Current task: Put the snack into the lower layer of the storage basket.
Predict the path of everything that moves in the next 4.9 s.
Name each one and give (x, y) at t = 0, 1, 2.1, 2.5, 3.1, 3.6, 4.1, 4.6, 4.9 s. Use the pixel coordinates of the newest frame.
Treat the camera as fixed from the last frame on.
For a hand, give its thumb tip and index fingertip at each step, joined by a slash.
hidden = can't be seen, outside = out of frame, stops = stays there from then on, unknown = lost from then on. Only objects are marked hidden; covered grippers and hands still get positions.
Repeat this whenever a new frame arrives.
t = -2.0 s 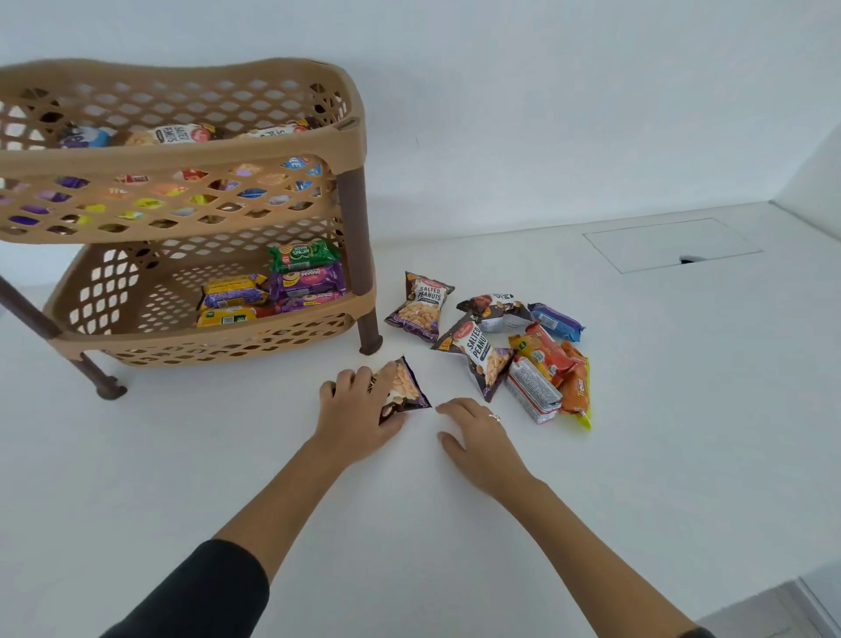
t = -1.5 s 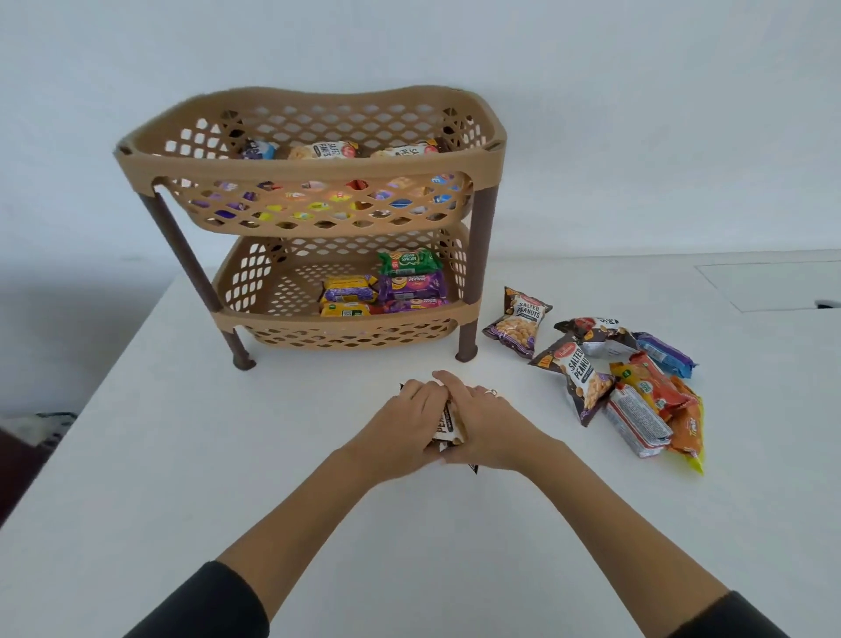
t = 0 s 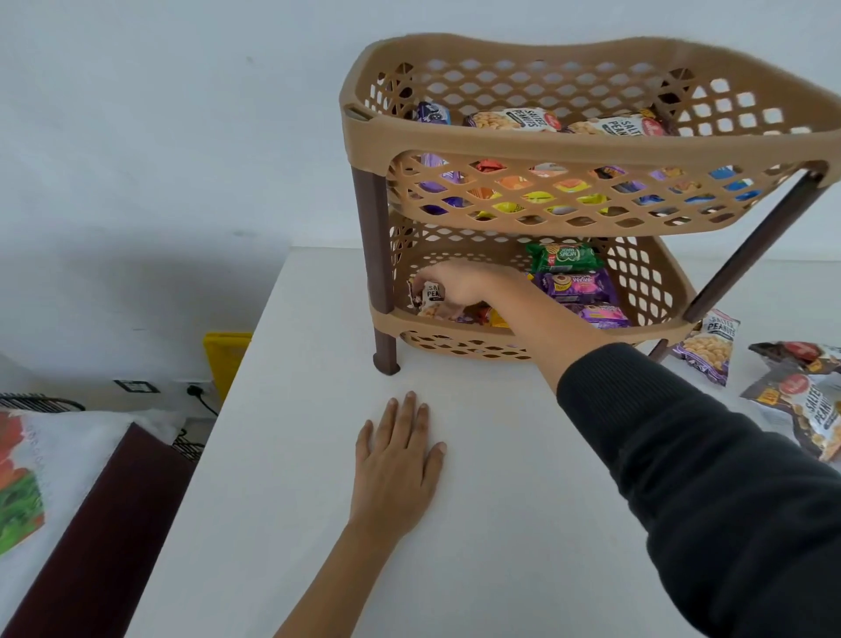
red and white biscuit pack: outside outside outside outside outside (601, 382) (515, 272) (431, 256) (433, 257)
salted peanuts packet: (808, 408) (808, 408) (808, 408) (815, 418) (739, 433) (511, 449) (449, 472) stops
left hand: (435, 441)/(421, 401) (439, 442)/(424, 396) (812, 421)/(734, 402) outside/(800, 403) (697, 386)/(704, 398) (507, 383)/(526, 421) (436, 427)/(438, 427) (408, 431)/(416, 423) (407, 432)/(415, 424)
right hand: (442, 319)/(415, 290) (486, 285)/(478, 270) outside outside outside (620, 362)/(606, 357) (526, 261)/(540, 253) (442, 250)/(446, 246) (446, 253)/(461, 244)

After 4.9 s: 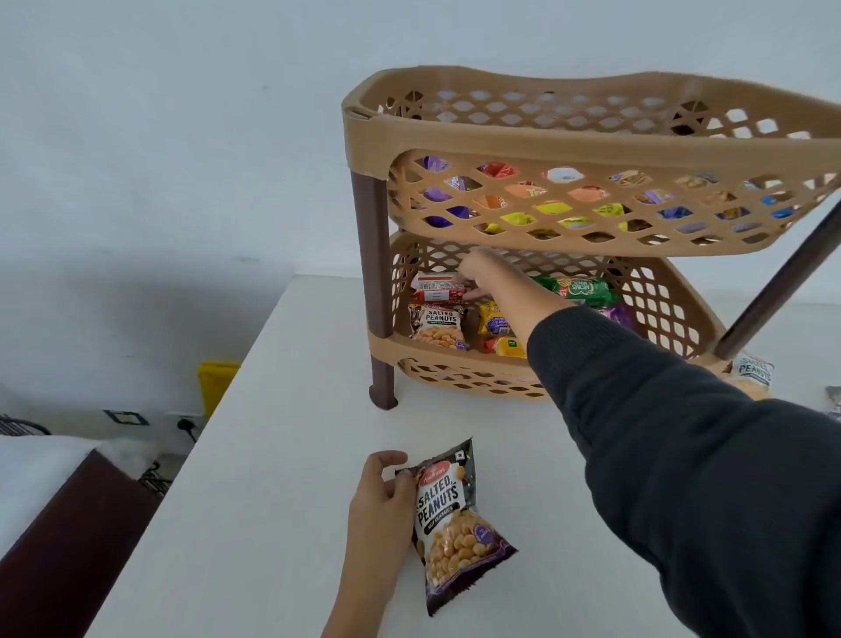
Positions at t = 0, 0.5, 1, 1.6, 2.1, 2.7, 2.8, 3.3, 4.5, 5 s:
salted peanuts packet: (453, 522) (448, 518) (601, 524) outside outside outside stops
blue biscuit pack: outside outside outside outside outside outside outside (646, 357) (501, 288) (506, 289)
left hand: (402, 474)/(411, 465) (402, 475)/(412, 464) (542, 473)/(549, 461) outside outside/(836, 505) (702, 536)/(665, 513) (649, 543)/(619, 518) (527, 503)/(507, 460) (509, 504)/(492, 462) (511, 501)/(494, 455)
right hand: (453, 283)/(469, 275) (468, 259)/(475, 258) (630, 501)/(634, 454) outside outside outside outside (655, 379)/(676, 341) (516, 272)/(506, 269) (570, 388)/(551, 368)

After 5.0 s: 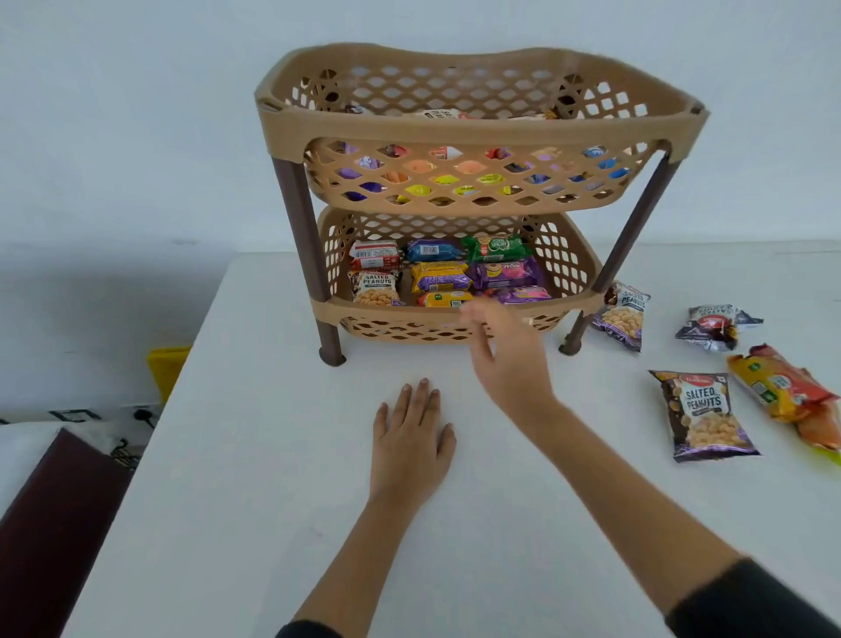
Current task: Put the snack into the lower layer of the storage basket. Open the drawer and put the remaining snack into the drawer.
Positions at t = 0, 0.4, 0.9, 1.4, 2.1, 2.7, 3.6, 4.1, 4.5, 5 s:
salted peanuts packet: (703, 413) (703, 413) (703, 413) (703, 413) (703, 413) (703, 413) (703, 413) (703, 413) (714, 406) (672, 431)
salted peanuts packet: (715, 325) (715, 325) (715, 325) (715, 325) (715, 325) (715, 325) (715, 325) (715, 325) (713, 329) (722, 346)
left hand: (444, 424)/(431, 391) (449, 501)/(437, 451) outside outside outside outside outside (764, 423)/(704, 383) (724, 412)/(683, 366) (672, 432)/(642, 389)
right hand: (478, 326)/(463, 312) (515, 577)/(511, 535) outside outside outside outside outside (815, 371)/(816, 353) (710, 318)/(707, 316) (734, 326)/(727, 323)

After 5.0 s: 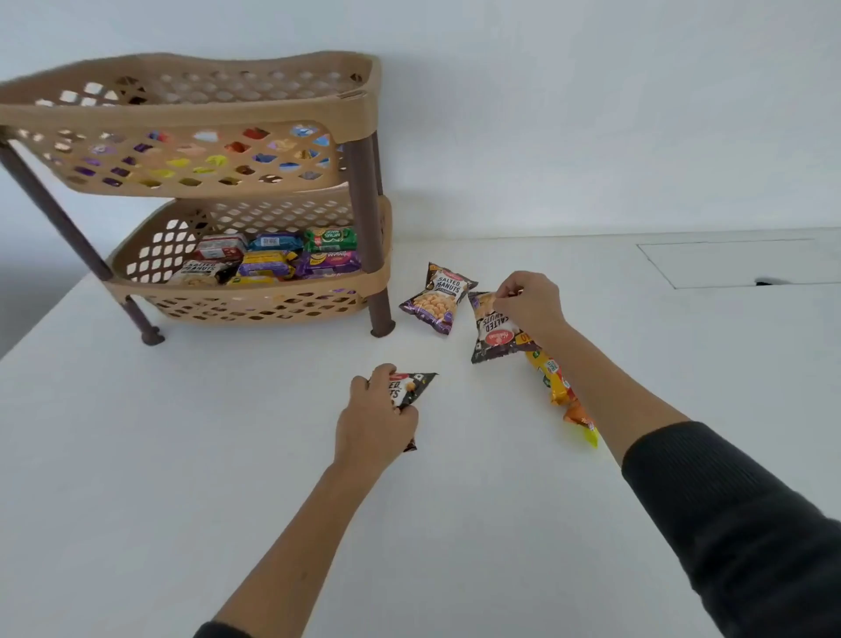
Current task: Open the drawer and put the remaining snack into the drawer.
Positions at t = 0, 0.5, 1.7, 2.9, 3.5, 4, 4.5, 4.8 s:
salted peanuts packet: (401, 401) (212, 577) outside outside outside outside stops
salted peanuts packet: (499, 326) (388, 488) outside outside outside outside stops
orange biscuit pack: (580, 420) (580, 420) (580, 420) (580, 420) (580, 420) (580, 420) (580, 420) (598, 392)
left hand: (406, 403)/(392, 363) outside/(163, 558) outside outside outside outside (488, 474)/(471, 433) (567, 342)/(508, 336)
right hand: (502, 306)/(497, 303) (357, 511)/(394, 475) outside outside outside outside (561, 424)/(612, 394) (570, 407)/(592, 367)

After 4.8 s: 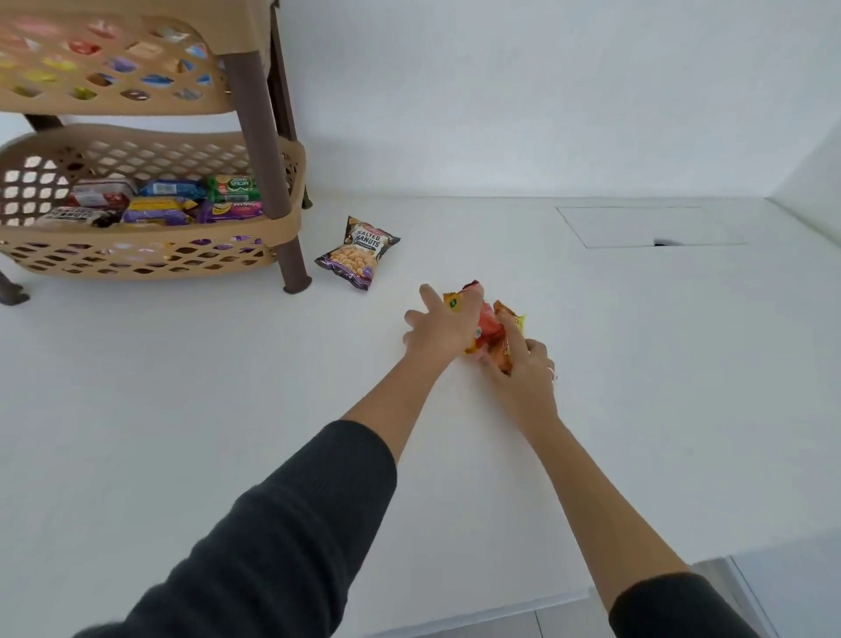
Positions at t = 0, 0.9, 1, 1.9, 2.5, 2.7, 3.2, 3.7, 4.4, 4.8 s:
red and yellow biscuit pack: (473, 317) (295, 502) (198, 575) outside outside outside outside stops
orange biscuit pack: (506, 337) (416, 471) (339, 536) outside outside outside outside stops
left hand: (478, 289)/(425, 287) (297, 529)/(263, 502) (204, 604)/(169, 558) outside outside outside outside (154, 574)/(181, 529) (263, 393)/(267, 364) (257, 385)/(263, 357)
right hand: (481, 353)/(503, 314) (394, 527)/(402, 515) (309, 604)/(327, 568) outside outside outside outside (270, 513)/(275, 479) (328, 267)/(355, 238) (349, 279)/(358, 275)

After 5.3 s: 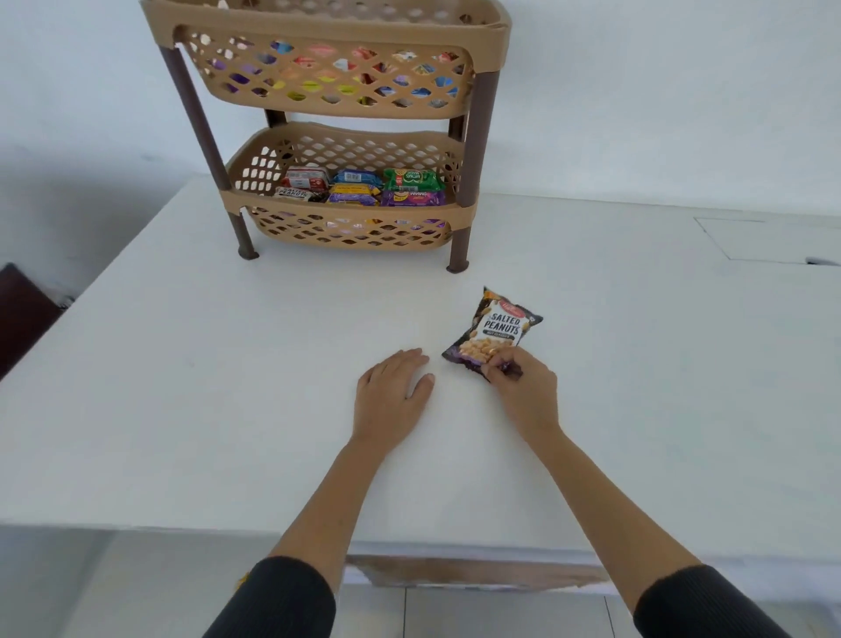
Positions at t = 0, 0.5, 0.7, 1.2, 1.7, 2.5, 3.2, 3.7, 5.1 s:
salted peanuts packet: (493, 334) (178, 574) outside outside outside outside outside hidden hidden
white drawer: (145, 585) (145, 585) (145, 585) (145, 585) (145, 585) outside outside (85, 616) (153, 571)
left hand: (426, 379)/(425, 360) (188, 564)/(188, 523) outside/(92, 623) outside outside outside outside (182, 623)/(178, 501) (267, 448)/(273, 424)
right hand: (483, 378)/(485, 376) outside outside outside outside outside outside (229, 622)/(297, 505) (368, 471)/(416, 438)

